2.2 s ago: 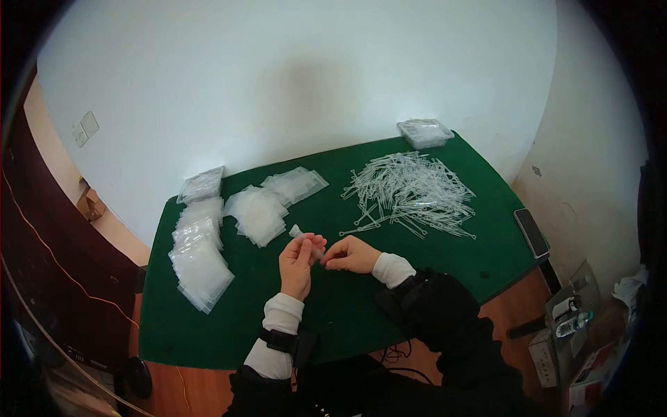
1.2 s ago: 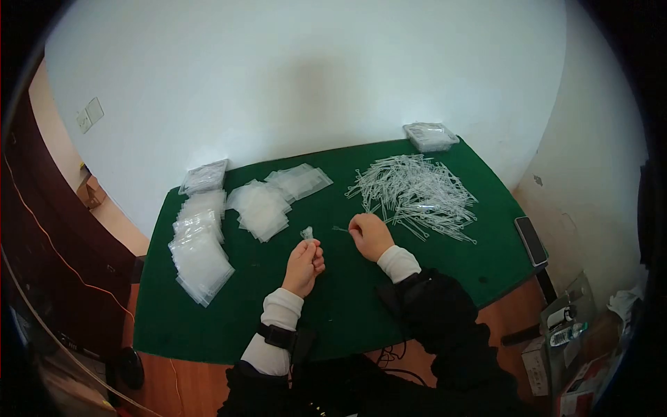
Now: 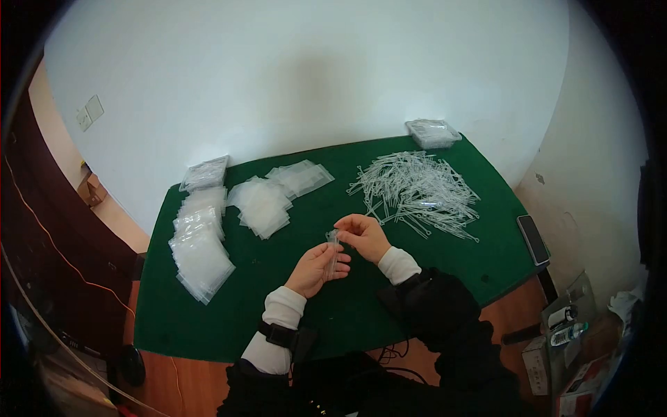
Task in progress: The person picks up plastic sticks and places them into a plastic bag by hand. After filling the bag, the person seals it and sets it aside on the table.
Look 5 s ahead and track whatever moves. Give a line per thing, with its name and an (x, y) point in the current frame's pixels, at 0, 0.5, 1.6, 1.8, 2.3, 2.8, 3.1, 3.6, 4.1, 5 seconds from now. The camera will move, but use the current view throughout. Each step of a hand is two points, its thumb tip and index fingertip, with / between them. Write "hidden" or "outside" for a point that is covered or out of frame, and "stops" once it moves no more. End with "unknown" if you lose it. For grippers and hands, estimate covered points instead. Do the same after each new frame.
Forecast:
bundle of clear plastic sticks: (332, 255) (332, 251) (335, 255) (335, 250) (331, 247) (290, 236) (255, 236) (245, 236) (245, 238) (284, 236)
clear zip bag: hidden hidden hidden hidden hidden hidden hidden hidden (296, 209) (333, 247)
loose pile of empty clear bags: (261, 205) (261, 205) (261, 205) (261, 205) (261, 205) (261, 205) (253, 199) (260, 197) (282, 196) (291, 198)
left hand: (332, 245)/(342, 250) (332, 245)/(341, 249) (337, 253)/(345, 251) (337, 253)/(343, 250) (336, 256)/(343, 253) (293, 232)/(298, 228) (253, 233)/(259, 227) (243, 232)/(248, 226) (243, 232)/(246, 226) (284, 231)/(290, 227)
right hand: (339, 235)/(336, 227) (339, 239)/(333, 230) (338, 242)/(336, 234) (337, 244)/(336, 235) (334, 248)/(325, 236) (320, 224)/(317, 206) (254, 227)/(244, 207) (267, 224)/(256, 210) (289, 214)/(289, 212) (350, 267)/(322, 241)

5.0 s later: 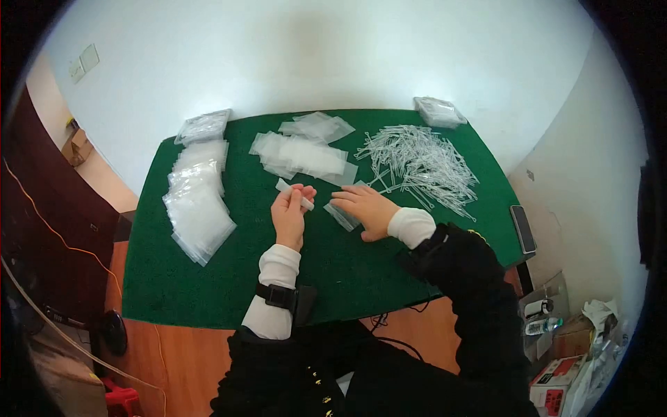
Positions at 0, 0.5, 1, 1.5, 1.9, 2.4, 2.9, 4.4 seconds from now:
bundle of clear plastic sticks: (295, 195) (296, 195) (296, 195) (313, 198) (339, 223) (344, 229) (343, 238) (329, 214)
clear zip bag: (345, 210) (340, 211) (326, 204) (331, 205) (350, 251) (350, 249) (343, 228) (327, 207)
left hand: (296, 189)/(301, 186) (298, 189)/(303, 185) (295, 189)/(302, 186) (314, 195)/(320, 192) (345, 222)/(351, 222) (342, 224)/(345, 218) (333, 217)/(329, 205) (313, 196)/(320, 193)
right hand: (359, 232)/(335, 202) (353, 230)/(323, 198) (322, 219)/(325, 177) (325, 216)/(329, 179) (339, 198)/(333, 196) (343, 205)/(339, 205) (345, 203)/(341, 200) (337, 199)/(340, 206)

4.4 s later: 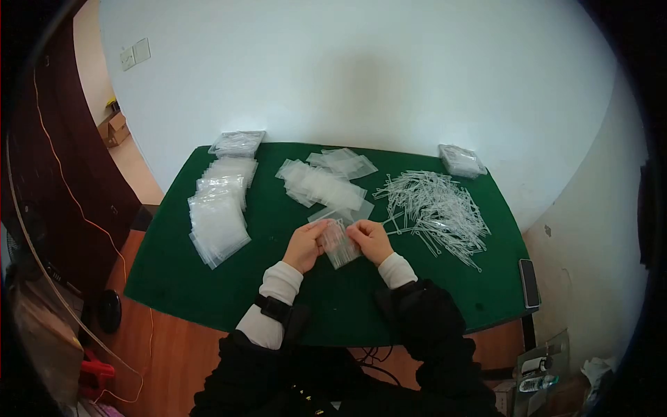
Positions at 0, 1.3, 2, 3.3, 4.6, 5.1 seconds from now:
bundle of clear plastic sticks: (338, 244) (340, 229) (348, 234) (350, 264) (354, 266) (356, 261)
clear zip bag: (338, 238) (340, 226) (345, 233) (351, 261) (354, 263) (357, 256)
left hand: (325, 225)/(333, 223) (321, 222)/(331, 218) (331, 227)/(332, 222) (341, 236)/(339, 237) (339, 242)/(337, 239) (336, 241)/(332, 241)
right hand: (348, 231)/(350, 238) (354, 225)/(359, 218) (360, 218)/(351, 224) (348, 234)/(348, 235) (348, 240)/(348, 238) (359, 231)/(359, 231)

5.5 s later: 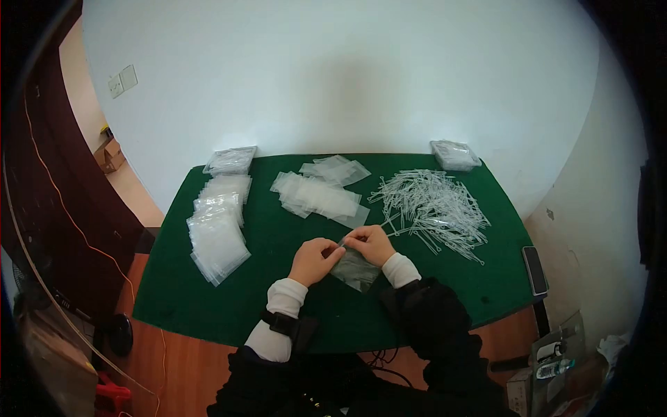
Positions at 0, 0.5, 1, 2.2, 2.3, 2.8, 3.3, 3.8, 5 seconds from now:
bundle of clear plastic sticks: (356, 272) (355, 275) (365, 263) (341, 255) (341, 256) (346, 258) (357, 275) (361, 262) (358, 266)
clear zip bag: (355, 268) (355, 272) (364, 259) (341, 253) (341, 253) (345, 257) (357, 272) (360, 259) (358, 263)
left hand: (341, 251)/(335, 251) (340, 251)/(336, 251) (341, 253)/(338, 253) (324, 238)/(325, 239) (323, 239)/(323, 239) (329, 245)/(330, 248) (343, 253)/(343, 254) (341, 251)/(342, 253) (338, 254)/(334, 255)
right hand: (347, 241)/(347, 242) (344, 243)/(344, 243) (358, 230)/(358, 232) (356, 230)/(354, 238) (356, 237)/(357, 243) (365, 224)/(368, 225) (344, 244)/(344, 244) (357, 228)/(358, 228) (355, 240)/(357, 239)

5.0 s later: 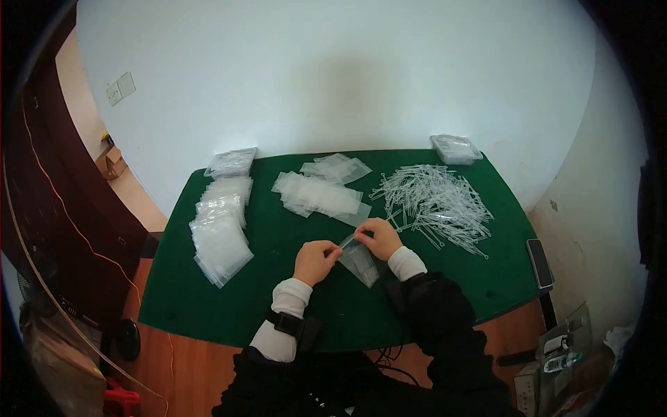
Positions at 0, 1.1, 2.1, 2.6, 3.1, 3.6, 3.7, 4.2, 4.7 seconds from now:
bundle of clear plastic sticks: (361, 264) (361, 270) (361, 269) (361, 271) (364, 266) (365, 265) (367, 265) (353, 246) (344, 237)
clear zip bag: (361, 261) (360, 266) (360, 266) (361, 267) (365, 262) (364, 262) (365, 262) (352, 245) (342, 236)
left hand: (340, 252)/(336, 253) (345, 250)/(344, 251) (343, 252)/(339, 250) (342, 253)/(337, 253) (339, 253)/(336, 254) (348, 253)/(354, 247) (350, 254)/(355, 249) (334, 238)/(334, 237) (322, 232)/(323, 237)
right hand: (357, 238)/(360, 236) (349, 239)/(348, 239) (348, 249)/(345, 245) (353, 247)/(353, 244) (360, 237)/(363, 236) (354, 231)/(354, 236) (354, 232)/(354, 236) (358, 225)/(355, 234) (361, 219)/(364, 232)

